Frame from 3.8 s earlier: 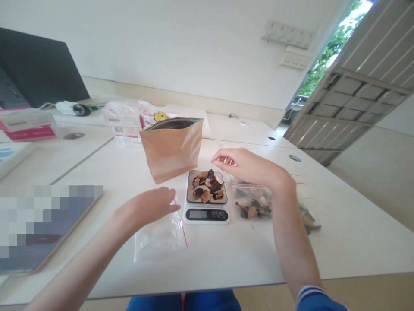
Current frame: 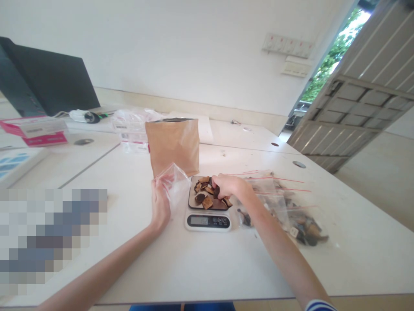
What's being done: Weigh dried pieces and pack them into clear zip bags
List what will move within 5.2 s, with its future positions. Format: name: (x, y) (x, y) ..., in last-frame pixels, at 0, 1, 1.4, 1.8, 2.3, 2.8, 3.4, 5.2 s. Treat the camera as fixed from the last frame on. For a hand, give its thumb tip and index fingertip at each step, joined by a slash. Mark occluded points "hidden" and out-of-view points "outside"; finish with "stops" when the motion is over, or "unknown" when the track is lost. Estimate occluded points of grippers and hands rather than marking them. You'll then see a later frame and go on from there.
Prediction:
dark dried peel pieces: (215, 188) (209, 164) (180, 177) hidden hidden hidden hidden hidden
small dark dried peel piece: (227, 201) (227, 201) (227, 201) (227, 201) (218, 197) hidden hidden hidden
bunch of brown dried peel pieces: (206, 197) (206, 197) (206, 197) (206, 197) (206, 197) (206, 197) (206, 192) (196, 169)
right hand: (221, 200)/(215, 190) (204, 168)/(206, 168) (180, 177)/(177, 171) (223, 197)/(219, 187) (224, 202)/(219, 199) (196, 184)/(198, 172) (205, 211)/(206, 178) (199, 171)/(195, 169)

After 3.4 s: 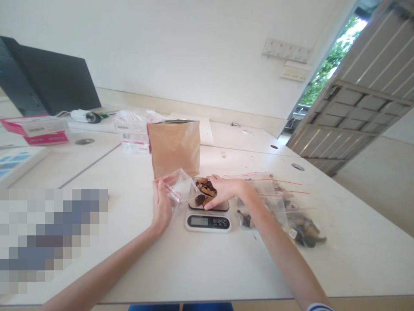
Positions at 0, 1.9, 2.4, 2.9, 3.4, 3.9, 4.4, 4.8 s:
bunch of brown dried peel pieces: (207, 193) (198, 169) (183, 186) hidden hidden hidden hidden hidden
dark brown dried peel pieces: (200, 200) (200, 200) (200, 200) (199, 198) (203, 192) (202, 166) hidden hidden
right hand: (205, 211)/(207, 179) (200, 172)/(196, 170) (188, 184)/(180, 186) (202, 199)/(195, 181) (206, 196)/(199, 196) (201, 171)/(194, 171) (199, 174)/(194, 173) (203, 181)/(198, 180)

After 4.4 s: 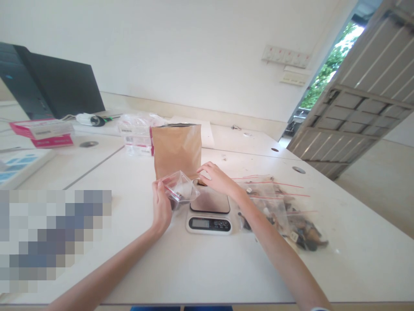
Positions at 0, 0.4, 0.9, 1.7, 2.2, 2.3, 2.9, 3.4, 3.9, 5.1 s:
clear zip bag with red seal: (179, 190) (178, 190) (179, 190) (169, 209) (195, 229) (194, 228) (189, 239) (188, 242) (196, 245) (189, 244)
left hand: (160, 179)/(169, 181) (159, 179)/(168, 180) (159, 180)/(168, 180) (146, 201)/(159, 191) (169, 218)/(174, 208) (172, 221)/(179, 210) (161, 219)/(167, 221) (155, 220)/(167, 219) (161, 222)/(171, 227) (165, 224)/(164, 229)
right hand: (200, 177)/(196, 175) (205, 183)/(199, 182) (187, 178)/(187, 175) (170, 241)/(171, 204) (218, 220)/(208, 213) (216, 221)/(206, 212) (220, 219)/(211, 221) (220, 220)/(214, 220) (235, 220)/(226, 222) (219, 223)/(215, 225)

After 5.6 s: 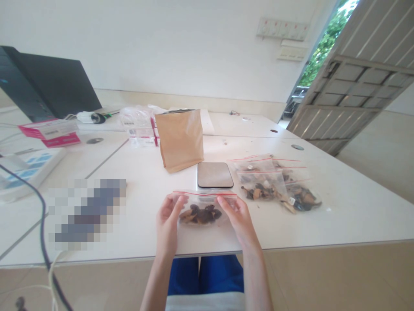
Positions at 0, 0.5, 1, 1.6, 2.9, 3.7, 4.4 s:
left hand: (182, 196)/(184, 201) (186, 197)/(186, 200) (186, 198)/(187, 199) (190, 200)/(190, 201) (192, 201)/(193, 200) (197, 206)/(199, 206) (196, 204)/(199, 205)
right hand: (218, 197)/(215, 195) (217, 198)/(214, 195) (218, 199)/(216, 201) (211, 203)/(209, 201) (210, 202)/(209, 202) (202, 204)/(201, 206) (203, 203)/(200, 203)

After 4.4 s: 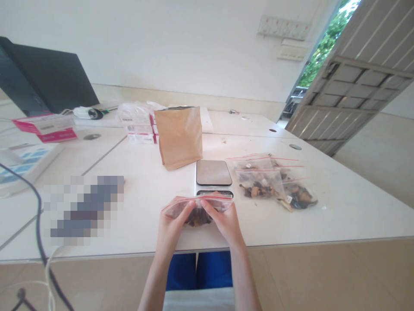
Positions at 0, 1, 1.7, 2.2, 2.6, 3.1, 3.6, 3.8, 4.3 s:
clear zip bag with red seal: (198, 211) (197, 210) (194, 212) (194, 213) (191, 214) (193, 216) (203, 216) (248, 200) (258, 195)
left hand: (194, 201)/(197, 202) (194, 202)/(196, 204) (191, 202)/(191, 203) (187, 197)/(191, 202) (175, 195)/(190, 202) (168, 194)/(193, 205) (176, 195)/(198, 207) (189, 203)/(202, 212) (194, 199)/(203, 214)
right hand: (202, 200)/(198, 200) (201, 200)/(198, 201) (195, 200)/(195, 206) (201, 193)/(194, 201) (217, 189)/(207, 210) (218, 189)/(199, 208) (227, 185)/(213, 200) (269, 177)/(259, 184) (256, 191)/(253, 185)

